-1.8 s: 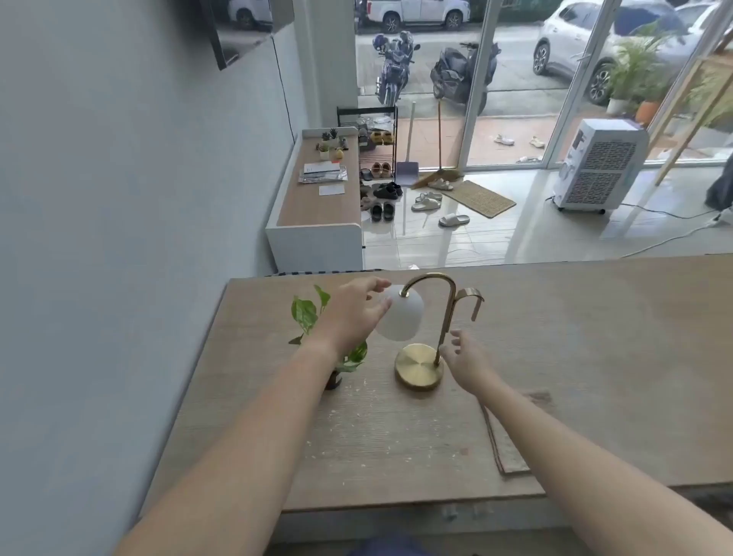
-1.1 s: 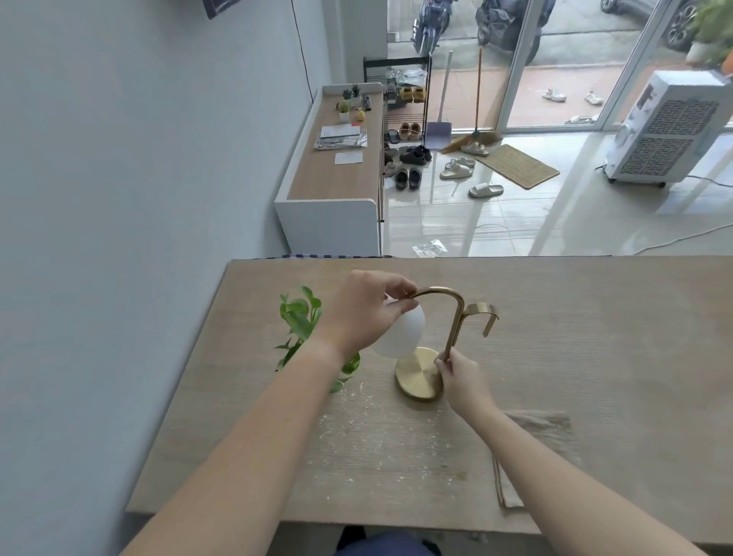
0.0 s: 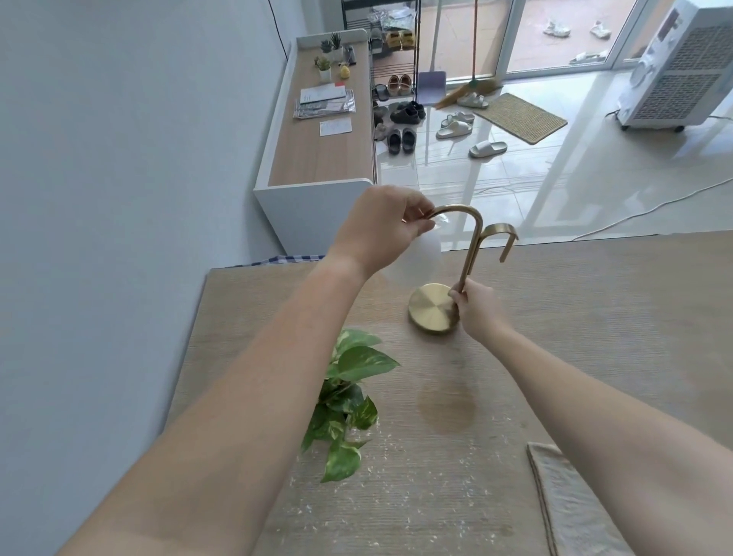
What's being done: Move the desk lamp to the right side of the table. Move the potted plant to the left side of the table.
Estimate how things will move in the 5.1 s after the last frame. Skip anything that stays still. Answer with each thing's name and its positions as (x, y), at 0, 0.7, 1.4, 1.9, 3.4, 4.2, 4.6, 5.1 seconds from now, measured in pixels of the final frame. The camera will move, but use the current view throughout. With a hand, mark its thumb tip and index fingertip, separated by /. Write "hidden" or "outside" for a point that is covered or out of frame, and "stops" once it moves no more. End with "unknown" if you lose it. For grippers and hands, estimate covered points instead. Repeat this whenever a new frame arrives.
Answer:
small green potted plant: (340, 395) (340, 395) (340, 395) (340, 395) (323, 384) (323, 315) (333, 274) (337, 264)
left hand: (428, 224)/(432, 218) (425, 213)/(433, 203) (412, 231)/(411, 212) (267, 386)/(271, 367) (265, 419)/(296, 405) (252, 328)/(303, 317) (275, 278)/(314, 277) (293, 267)/(319, 268)
right hand: (455, 292)/(453, 300) (453, 285)/(451, 293) (464, 307)/(464, 304) (413, 397)/(403, 392) (364, 414)/(351, 407) (367, 331)/(354, 322) (364, 289)/(356, 285) (359, 280)/(355, 279)

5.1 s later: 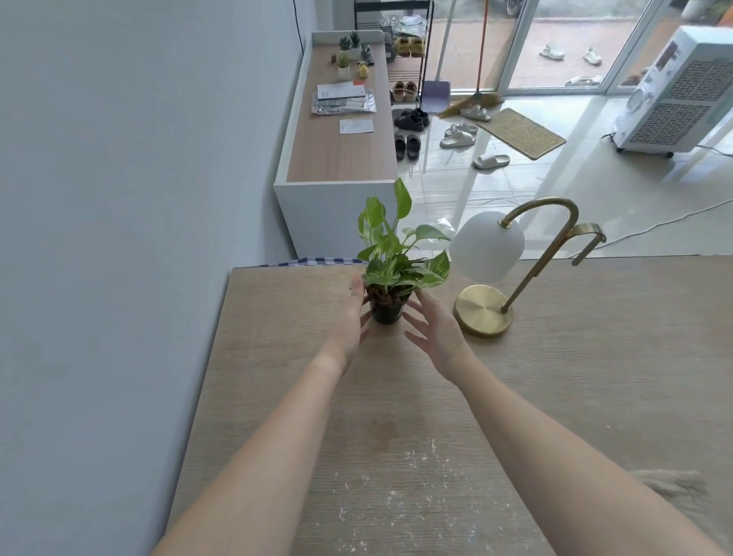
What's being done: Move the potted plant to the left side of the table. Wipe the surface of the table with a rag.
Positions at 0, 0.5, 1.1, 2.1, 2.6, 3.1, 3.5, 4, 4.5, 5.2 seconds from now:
folded beige rag: (676, 495) (676, 495) (676, 495) outside outside (691, 536) (661, 490) (706, 479) outside outside
left hand: (357, 271)/(374, 274) (363, 286)/(368, 287) (354, 344)/(347, 332) outside/(321, 513) (360, 554)/(320, 513) stops
right hand: (420, 289)/(410, 288) (419, 300)/(405, 298) (452, 344)/(447, 327) (648, 550)/(633, 500) (650, 540)/(634, 487) (635, 523)/(620, 472) (606, 468)/(606, 427) (653, 454)/(649, 417) outside/(698, 533) outside/(671, 536)

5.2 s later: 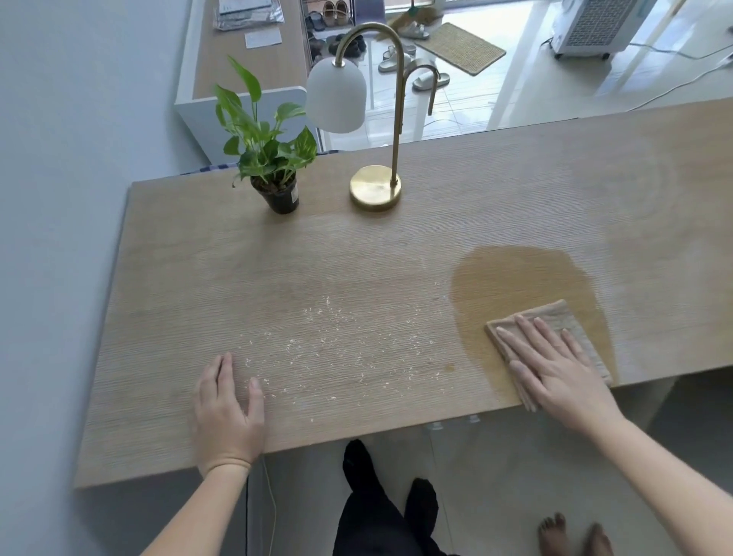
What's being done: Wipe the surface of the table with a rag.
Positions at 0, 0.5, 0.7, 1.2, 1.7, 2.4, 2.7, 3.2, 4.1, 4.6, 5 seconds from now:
folded beige rag: (549, 353) (514, 365) (512, 362) (494, 279) (500, 269) (460, 259) (485, 268) (470, 278) (505, 340) (472, 379) (499, 331)
right hand: (518, 360)/(508, 325) (481, 370)/(478, 332) (477, 366)/(474, 329) (458, 270)/(467, 245) (466, 258)/(472, 235) (423, 254)/(428, 229) (454, 268)/(450, 242) (444, 282)/(432, 257) (479, 346)/(464, 318) (440, 386)/(433, 350) (461, 318)/(473, 290)

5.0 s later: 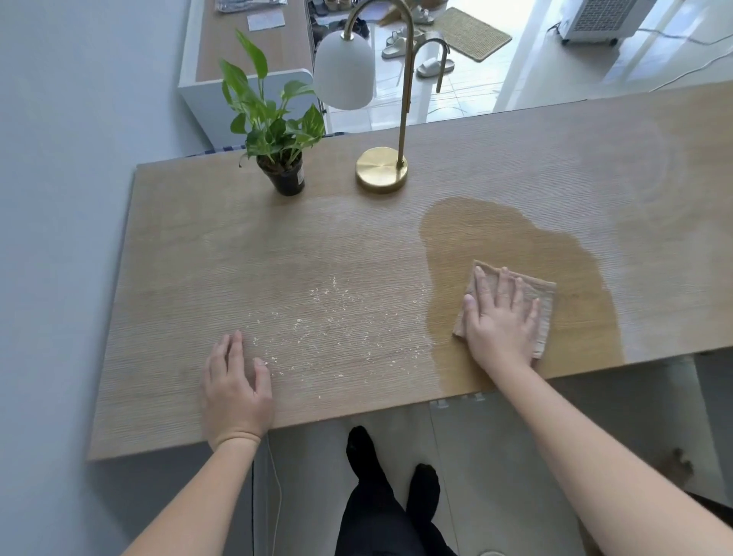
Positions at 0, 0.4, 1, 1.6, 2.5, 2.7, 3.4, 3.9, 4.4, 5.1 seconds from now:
folded beige rag: (506, 310) (509, 316) (468, 341) (441, 352) (491, 254) (454, 233) (421, 235) (435, 227) (448, 234) (430, 240)
right hand: (469, 297)/(480, 270) (477, 316)/(473, 283) (440, 352)/(429, 318) (411, 368)/(400, 332) (458, 247)/(459, 224) (421, 224)/(427, 202) (389, 231)/(390, 206) (402, 221)/(408, 198) (415, 232)/(413, 208) (396, 238)/(398, 213)

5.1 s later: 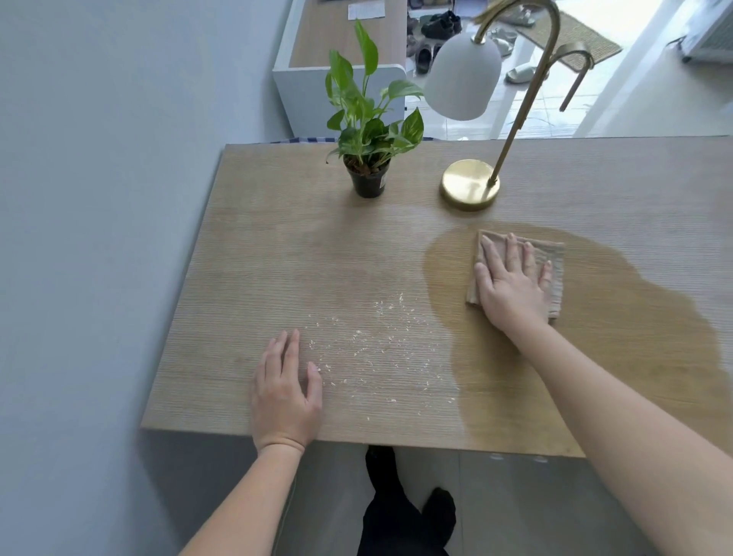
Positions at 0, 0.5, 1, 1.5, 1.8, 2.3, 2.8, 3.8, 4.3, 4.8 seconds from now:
folded beige rag: (517, 274) (538, 320) (456, 369) (539, 386) (475, 342) (508, 284) (484, 268) (447, 278) (443, 308) (409, 336)
left hand: (309, 366)/(293, 335) (309, 366)/(293, 335) (310, 367)/(293, 337) (309, 366)/(294, 337) (309, 367)/(293, 338) (251, 343)/(232, 318) stops
right hand: (479, 265)/(484, 238) (504, 316)/(496, 285) (418, 368)/(417, 331) (501, 382)/(500, 344) (435, 335)/(444, 300) (471, 266)/(486, 242) (449, 255)/(458, 231) (418, 275)/(413, 248) (414, 313)/(405, 284) (376, 341)/(372, 308)

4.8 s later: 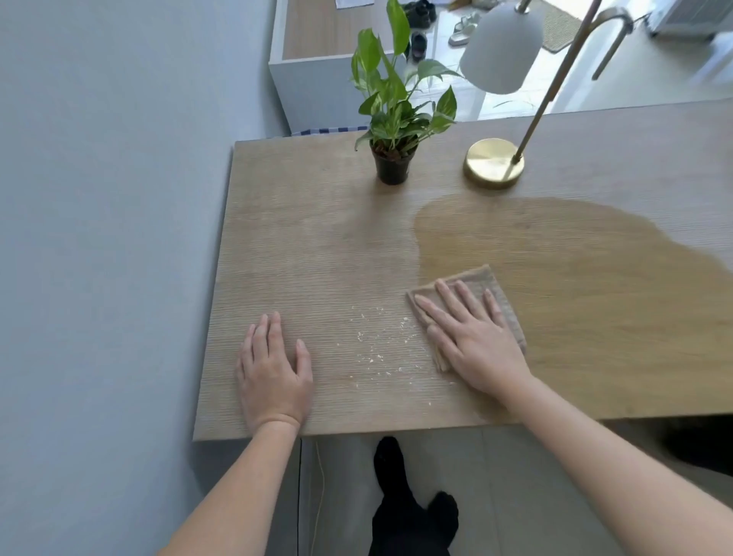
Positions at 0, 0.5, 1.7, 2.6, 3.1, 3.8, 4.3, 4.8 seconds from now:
folded beige rag: (466, 316) (495, 310) (512, 332) (480, 351) (492, 239) (500, 273) (427, 266) (463, 267)
right hand: (432, 325)/(423, 292) (456, 300)/(461, 268) (472, 315)/(490, 284) (443, 353)/(442, 315) (456, 232)/(462, 207) (469, 272)/(459, 244) (395, 268)/(385, 242) (426, 269)/(421, 243)

